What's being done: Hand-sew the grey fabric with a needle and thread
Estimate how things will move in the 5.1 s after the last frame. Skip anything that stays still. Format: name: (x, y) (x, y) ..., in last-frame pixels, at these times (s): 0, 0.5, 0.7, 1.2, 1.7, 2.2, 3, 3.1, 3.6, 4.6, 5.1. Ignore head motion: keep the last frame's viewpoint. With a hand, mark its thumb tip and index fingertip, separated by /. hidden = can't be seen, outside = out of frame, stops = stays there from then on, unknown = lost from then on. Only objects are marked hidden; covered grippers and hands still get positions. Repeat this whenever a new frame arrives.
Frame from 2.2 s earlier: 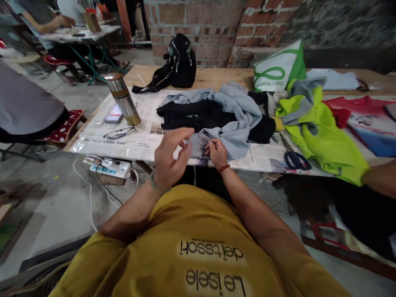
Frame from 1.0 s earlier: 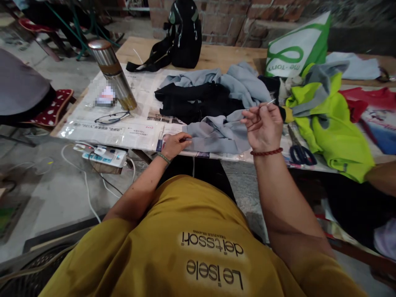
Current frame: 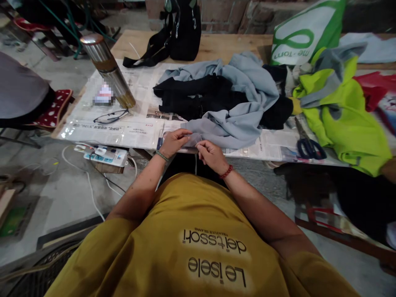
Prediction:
grey fabric garment: (235, 120) (235, 120) (235, 120) (235, 120) (238, 116) (238, 115) (241, 115) stops
sewing needle with thread: (197, 144) (196, 144) (195, 142) (196, 142) (207, 118) (199, 131) (198, 128) (199, 128) (214, 108) (199, 127) (193, 134)
left hand: (190, 138)/(191, 135) (191, 141)/(193, 139) (192, 142)/(194, 141) (192, 144)/(195, 143) (190, 142)/(194, 141) (189, 141)/(194, 139) (191, 139)/(191, 135) stops
right hand: (198, 146)/(196, 149) (196, 145)/(195, 149) (195, 145)/(195, 147) (196, 144)/(198, 141) (210, 124)/(206, 123) (199, 134)/(199, 134) (197, 131)/(198, 132) (197, 129)/(199, 129) (211, 105)/(215, 107) (201, 127)/(197, 130) (198, 135)/(192, 139)

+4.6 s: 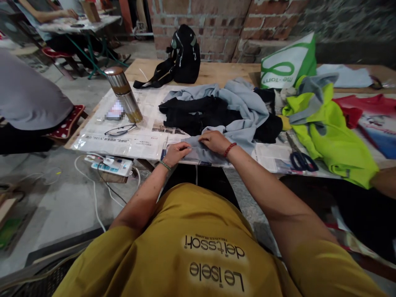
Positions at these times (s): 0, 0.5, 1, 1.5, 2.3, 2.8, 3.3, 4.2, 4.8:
sewing needle with thread: (199, 140) (195, 146) (193, 147) (193, 143) (193, 143) (193, 146) (194, 160) (191, 148) (193, 146)
right hand: (201, 140)/(198, 143) (198, 147)/(193, 151) (198, 147)/(192, 152) (194, 145)/(192, 138) (192, 143)/(194, 145) (192, 145)/(194, 149) (197, 158)/(200, 165) (193, 150)/(190, 150) (194, 146)/(193, 148)

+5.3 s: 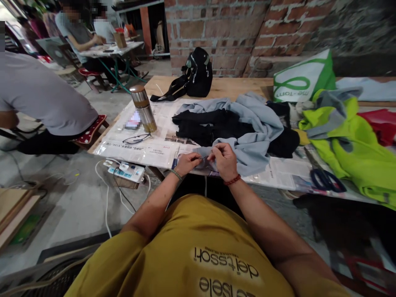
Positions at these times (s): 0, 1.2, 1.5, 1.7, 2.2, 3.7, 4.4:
grey fabric garment: (249, 144) (240, 142) (245, 143) (249, 143) (248, 147) stops
sewing needle with thread: (213, 148) (251, 144) (243, 156) (243, 158) (232, 193) (238, 203) (240, 181)
left hand: (202, 160)/(201, 161) (200, 161)/(200, 161) (200, 160)/(200, 160) (199, 161)/(200, 160) (197, 165)/(202, 168) (202, 169)/(203, 168) (201, 170)/(204, 170)
right hand: (212, 149)/(214, 150) (249, 144)/(250, 145) (243, 154)/(244, 156) (242, 156)/(243, 157) (236, 196)/(234, 195) (241, 205)/(237, 204) (242, 181)/(241, 181)

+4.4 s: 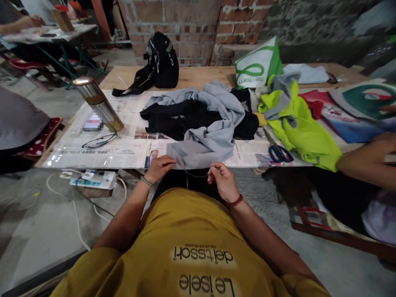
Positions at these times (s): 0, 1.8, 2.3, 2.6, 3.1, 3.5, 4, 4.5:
grey fabric garment: (213, 134) (213, 132) (208, 135) (209, 141) (210, 142) (223, 101) (218, 134) (220, 127)
left hand: (174, 164)/(177, 163) (177, 144)/(178, 134) (167, 149)/(166, 152) (184, 158)/(184, 154) (181, 159)/(185, 161) (152, 86)/(158, 84) (160, 148)/(165, 142) (163, 153)/(164, 150)
right hand: (212, 167)/(211, 167) (268, 178)/(260, 177) (209, 132)/(207, 135) (220, 126)/(216, 125) (210, 136)/(211, 138) unknown

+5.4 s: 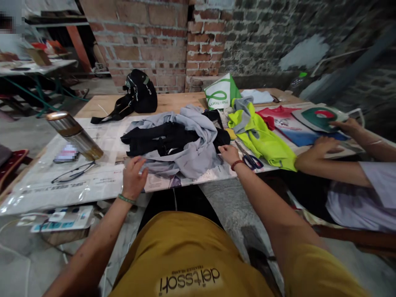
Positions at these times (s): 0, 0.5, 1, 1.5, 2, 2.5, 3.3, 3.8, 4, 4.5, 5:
grey fabric garment: (192, 152) (191, 153) (191, 153) (191, 153) (188, 156) (191, 152) (179, 153) (171, 140) (172, 135) (184, 151) (194, 152)
left hand: (147, 168)/(147, 161) (148, 184)/(149, 181) (153, 184)/(156, 182) (169, 190)/(173, 189) (170, 186)/(174, 189) (192, 172)/(193, 170) (167, 151)/(170, 148) (150, 132)/(154, 127) unknown

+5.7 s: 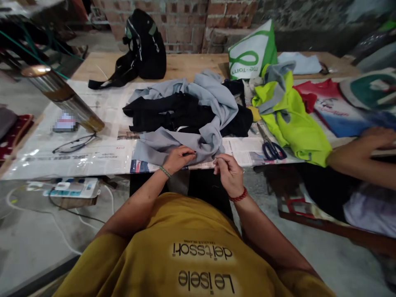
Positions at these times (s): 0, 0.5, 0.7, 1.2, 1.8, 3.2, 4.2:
grey fabric garment: (207, 134) (203, 131) (204, 131) (204, 131) (204, 131) (204, 125) (203, 127)
left hand: (195, 155)/(196, 155) (191, 151)/(193, 152) (191, 151)/(192, 151) (191, 151)/(192, 152) (193, 154)/(195, 154) (188, 151)/(194, 149) (188, 150)/(192, 148)
right hand: (220, 158)/(215, 156) (199, 156)/(194, 155) (199, 157)/(194, 156) (199, 157)/(194, 156) (196, 155)/(192, 153) (195, 146)/(198, 144) (191, 145)/(193, 144)

